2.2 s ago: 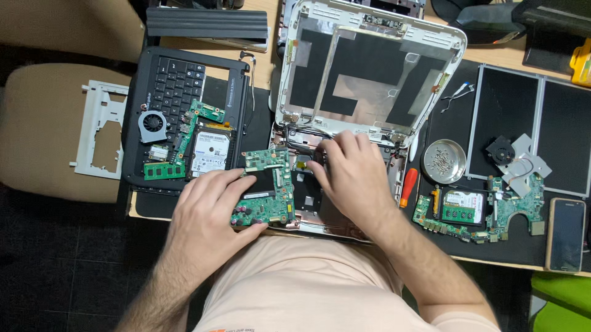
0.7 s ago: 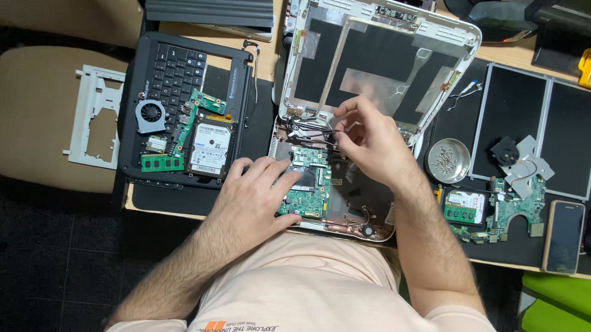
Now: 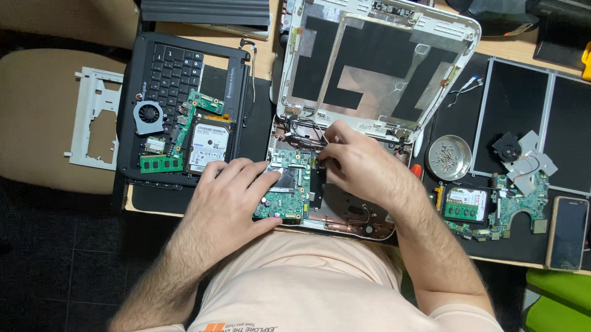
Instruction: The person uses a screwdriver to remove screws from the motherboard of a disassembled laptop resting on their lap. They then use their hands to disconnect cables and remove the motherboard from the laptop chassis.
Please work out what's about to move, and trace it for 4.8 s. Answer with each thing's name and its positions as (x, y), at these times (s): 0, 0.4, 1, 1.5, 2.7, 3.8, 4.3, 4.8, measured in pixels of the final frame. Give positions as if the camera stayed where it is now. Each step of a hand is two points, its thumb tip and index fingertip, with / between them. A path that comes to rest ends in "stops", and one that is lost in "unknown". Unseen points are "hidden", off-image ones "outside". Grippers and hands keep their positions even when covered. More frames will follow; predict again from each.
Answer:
green motherboard with black patch: (281, 186) (281, 185) (295, 183) (305, 183) (302, 181) (300, 181) (301, 179) (303, 176)
bundle of black laptop cables: (315, 140) (312, 142) (315, 137) (316, 137) (332, 145) stops
left hand: (278, 222)/(276, 176) (279, 221)/(277, 174) (291, 218)/(291, 174) (298, 216)/(303, 176) (298, 206)/(299, 169) (267, 179)/(266, 152) (269, 174)/(276, 156) (270, 172)/(281, 161)
right hand: (328, 166)/(322, 160) (328, 164)/(330, 165) (330, 158)/(333, 151) (330, 160)/(336, 152) (340, 187)/(322, 154) (321, 229)/(329, 203) (322, 230)/(328, 209) (322, 232)/(331, 209)

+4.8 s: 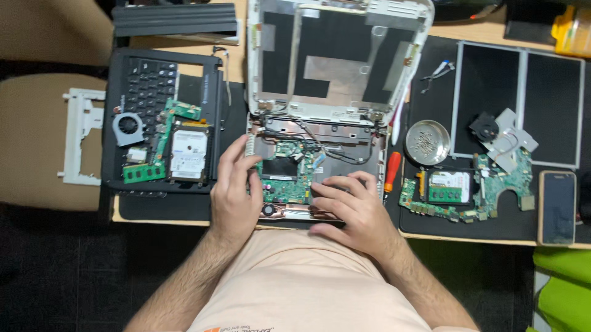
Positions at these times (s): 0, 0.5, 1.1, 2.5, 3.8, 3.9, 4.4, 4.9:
orange-handled screwdriver: (392, 171) (393, 166) (440, 182) (418, 201) (410, 180) (408, 185) (426, 212) (426, 204)
left hand: (251, 172)/(259, 160) (279, 187)/(278, 186) (291, 220)/(275, 215) (294, 215)/(281, 211) (292, 210)/(279, 209) (292, 209)/(278, 209) (289, 206)/(278, 210) (287, 203)/(279, 207)
right hand: (305, 226)/(312, 203) (385, 172)/(400, 184) (426, 197)/(431, 178) (416, 202)/(413, 185) (407, 173)/(405, 168) (402, 176)/(402, 171) (409, 200)/(396, 198) (404, 184)/(416, 205)

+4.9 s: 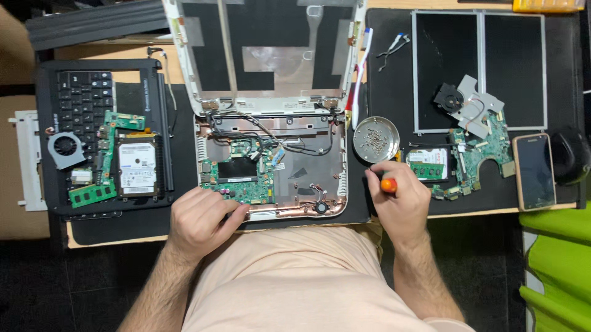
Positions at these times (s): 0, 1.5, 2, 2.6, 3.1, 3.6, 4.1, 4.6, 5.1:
orange-handled screwdriver: (388, 185) (406, 149) (404, 151) (398, 150) (416, 147) (413, 151) (418, 150) (418, 151) (410, 150)
right hand: (368, 167)/(382, 187) (397, 142)/(418, 134) (399, 145)/(412, 135) (389, 145)/(405, 135) (415, 140)/(436, 132) (408, 145)/(433, 134) (387, 144)/(413, 143) (399, 144)/(391, 143) (387, 142)/(397, 140)

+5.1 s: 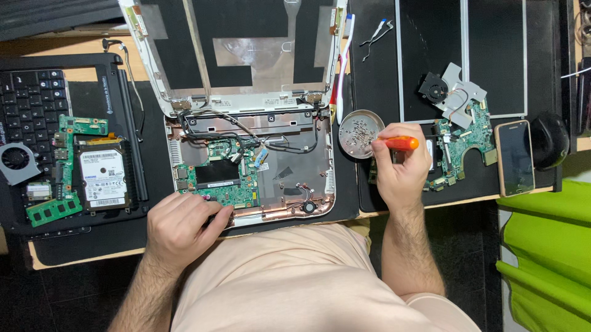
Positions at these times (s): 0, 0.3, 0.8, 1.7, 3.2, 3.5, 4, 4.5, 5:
orange-handled screwdriver: (399, 144) (400, 138) (397, 136) (394, 137) (292, 188) (285, 192) stops
left hand: (230, 204)/(221, 212) (230, 203)/(221, 211) (231, 203)/(220, 212) (230, 203)/(220, 212) (230, 203)/(226, 204) (237, 198)/(233, 202) (238, 200)/(235, 200) (246, 203)/(239, 200) (241, 199)/(241, 201)
right hand: (375, 137)/(385, 134) (381, 135)/(417, 116) (379, 134)/(411, 117) (376, 134)/(407, 118) (275, 196)/(300, 180) (270, 197)/(289, 185) (262, 200)/(280, 192) (265, 199)/(285, 190) (265, 199)/(287, 190)

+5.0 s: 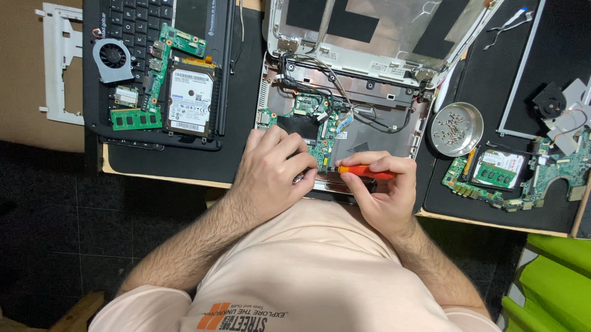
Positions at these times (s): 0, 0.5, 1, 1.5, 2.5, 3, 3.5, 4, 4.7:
orange-handled screwdriver: (363, 172) (363, 171) (362, 173) (349, 171) (353, 163) (341, 166) (339, 167) (331, 175) (326, 178)
right hand: (342, 173)/(371, 169) (342, 173)/(372, 170) (341, 173)/(369, 170) (324, 173)/(357, 163) (331, 172)/(371, 149) (325, 172)/(353, 153) (323, 170)/(348, 152) (320, 173)/(330, 173) (321, 176)/(325, 176)

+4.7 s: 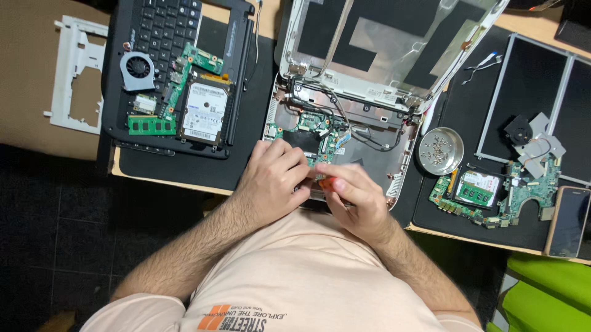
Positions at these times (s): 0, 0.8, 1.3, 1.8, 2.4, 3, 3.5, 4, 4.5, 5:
orange-handled screwdriver: (329, 184) (334, 186) (336, 186) (336, 184) (331, 191) (363, 190) (399, 203) (460, 191) (489, 157) (493, 156)
left hand: (309, 179)/(304, 178) (309, 177)/(307, 177) (310, 177)/(307, 177) (308, 177)/(307, 177) (311, 177)/(307, 177) (291, 152)/(300, 141) (316, 167)/(305, 132) (317, 170)/(310, 139) (317, 164)/(314, 154) (317, 159)/(312, 153)
right hand: (322, 184)/(329, 180) (325, 185)/(340, 183) (323, 187)/(340, 185) (324, 185)/(338, 182) (321, 191)/(333, 193) (344, 194)/(383, 169) (387, 205)/(419, 185) (438, 189)/(494, 184) (469, 154)/(519, 158) (477, 155)/(520, 159)

